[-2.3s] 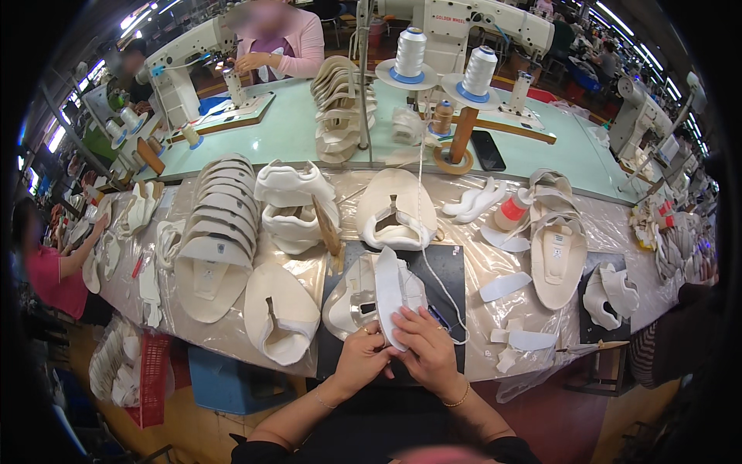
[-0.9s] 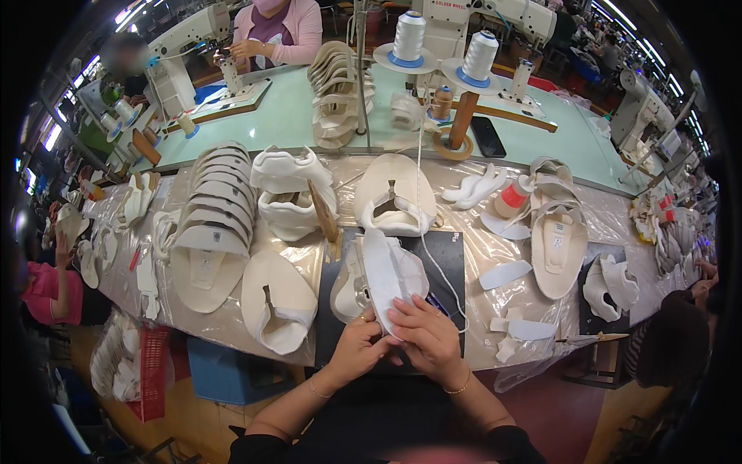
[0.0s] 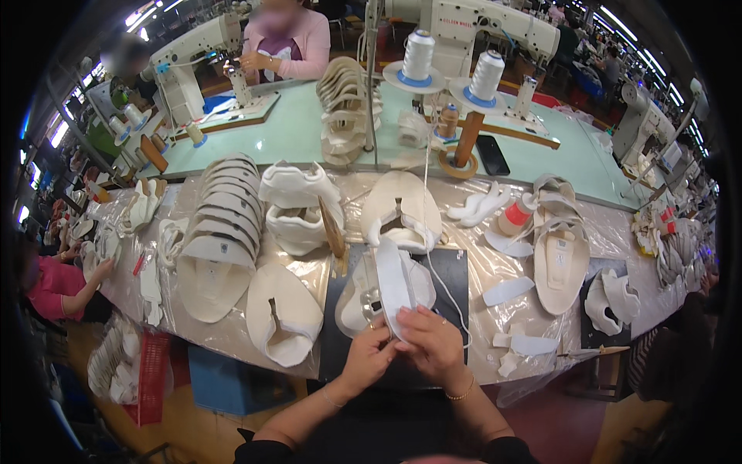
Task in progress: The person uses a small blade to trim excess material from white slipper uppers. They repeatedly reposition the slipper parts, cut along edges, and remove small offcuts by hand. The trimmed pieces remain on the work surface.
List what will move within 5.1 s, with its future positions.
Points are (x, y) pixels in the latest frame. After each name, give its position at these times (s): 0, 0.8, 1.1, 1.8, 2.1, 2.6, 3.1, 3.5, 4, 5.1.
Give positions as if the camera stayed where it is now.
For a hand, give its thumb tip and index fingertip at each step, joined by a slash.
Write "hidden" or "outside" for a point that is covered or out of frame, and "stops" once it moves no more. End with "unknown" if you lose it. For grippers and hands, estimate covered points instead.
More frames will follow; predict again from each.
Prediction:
white shoe upper with heel reinforcement strip: (385, 290) (379, 301) (377, 300) (409, 262) (399, 244) (389, 258) (405, 257) (381, 257) (373, 278) (400, 369)
left hand: (405, 337)/(409, 326) (400, 350)/(398, 346) (401, 350)/(404, 344) (449, 328)/(450, 318) (447, 297)/(447, 288) (438, 301)/(438, 290) (386, 304)/(389, 308) (358, 308)/(357, 319) (363, 326)/(365, 319) (385, 428)/(393, 420)
right hand: (394, 347)/(406, 330) (397, 350)/(398, 337) (396, 360)/(398, 341) (457, 324)/(440, 321) (470, 286)/(444, 287) (463, 266)/(440, 275) (388, 319)/(388, 300) (370, 342)/(375, 318) (361, 356)/(372, 326) (398, 436)/(406, 429)

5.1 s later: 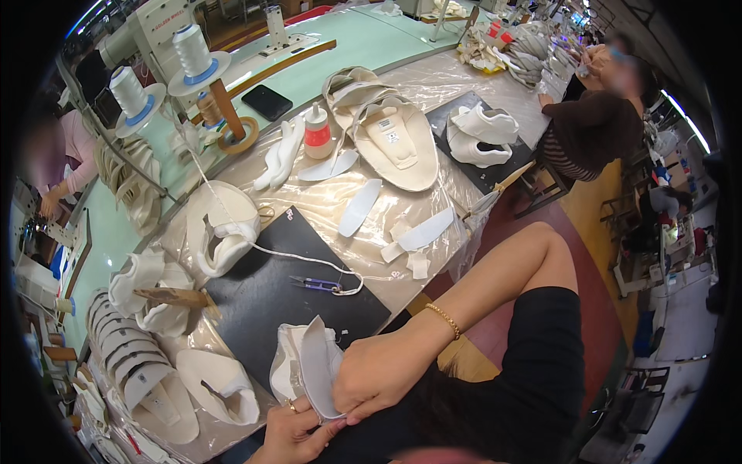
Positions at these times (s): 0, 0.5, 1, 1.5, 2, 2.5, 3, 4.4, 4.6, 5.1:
white shoe upper with heel reinforcement strip: (306, 368) (289, 347) (270, 340) (270, 340) (260, 339) (259, 323) (304, 349) (234, 355) (255, 355) (263, 368)
left hand: (345, 422)/(345, 410) (322, 401)/(310, 395) (301, 384)/(295, 372) (299, 367)/(302, 359) (286, 360)/(288, 351) (273, 321)/(278, 312) (324, 312)/(329, 311) (302, 354)/(294, 355) (324, 358)/(314, 363) (329, 363)/(321, 371)
right hand: (357, 424)/(363, 409) (344, 390)/(347, 369) (306, 408)/(291, 393) (301, 381)/(286, 362) (292, 381)/(273, 367) (260, 322)/(270, 309) (293, 277)/(307, 288) (320, 393)/(308, 341) (329, 377)/(339, 341) (337, 381)/(337, 347)

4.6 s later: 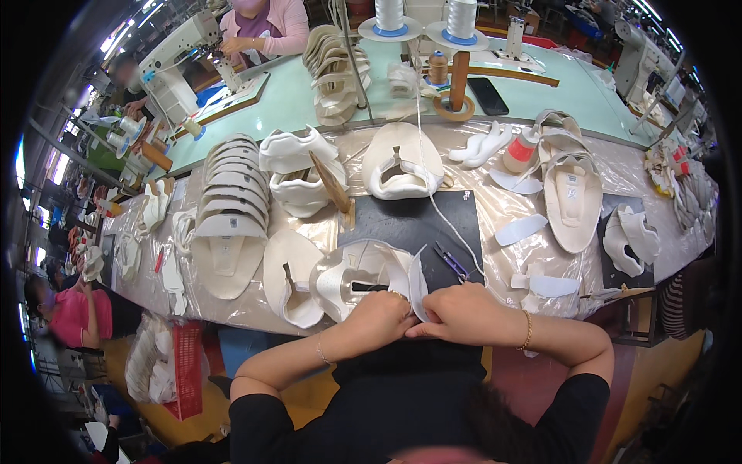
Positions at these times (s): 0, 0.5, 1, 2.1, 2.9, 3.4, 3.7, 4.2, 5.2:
white shoe upper with heel reinforcement strip: (365, 276) (364, 291) (374, 291) (365, 314) (376, 263) (380, 280) (358, 306) (370, 318) (350, 266)
left hand: (416, 320)/(402, 319) (419, 327)/(403, 328) (421, 336)/(404, 333) (411, 388)/(414, 375) (422, 316)/(406, 312) (426, 334)/(414, 328) (411, 377)/(403, 366) (413, 384)/(391, 378) (423, 315)/(409, 308)
right hand: (413, 336)/(442, 316) (417, 344)/(438, 319) (425, 348)/(448, 328) (443, 388)/(463, 370) (422, 344)/(453, 310) (428, 346)/(454, 323) (425, 386)/(453, 363) (432, 387)/(456, 373) (414, 345)/(446, 309)

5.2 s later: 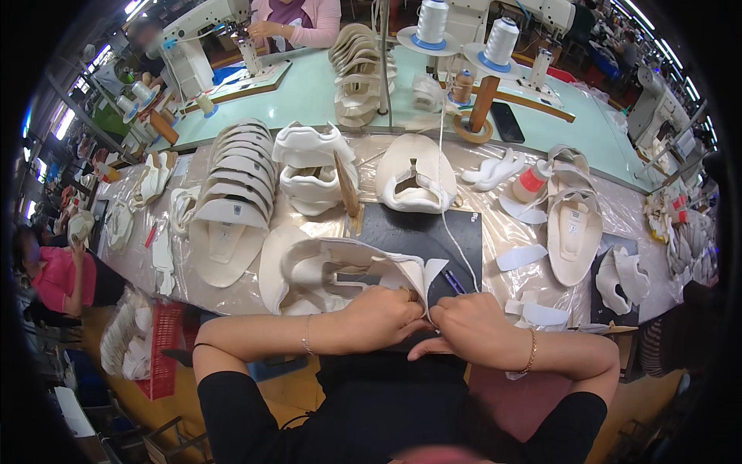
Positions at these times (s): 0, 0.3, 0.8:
white shoe upper with heel reinforcement strip: (357, 273) (361, 284) (358, 321)
left hand: (424, 330)/(410, 322) (422, 348)/(411, 336) (406, 399)/(400, 386)
right hand: (413, 359)/(447, 327) (416, 364)/(453, 337) (419, 411)/(449, 388)

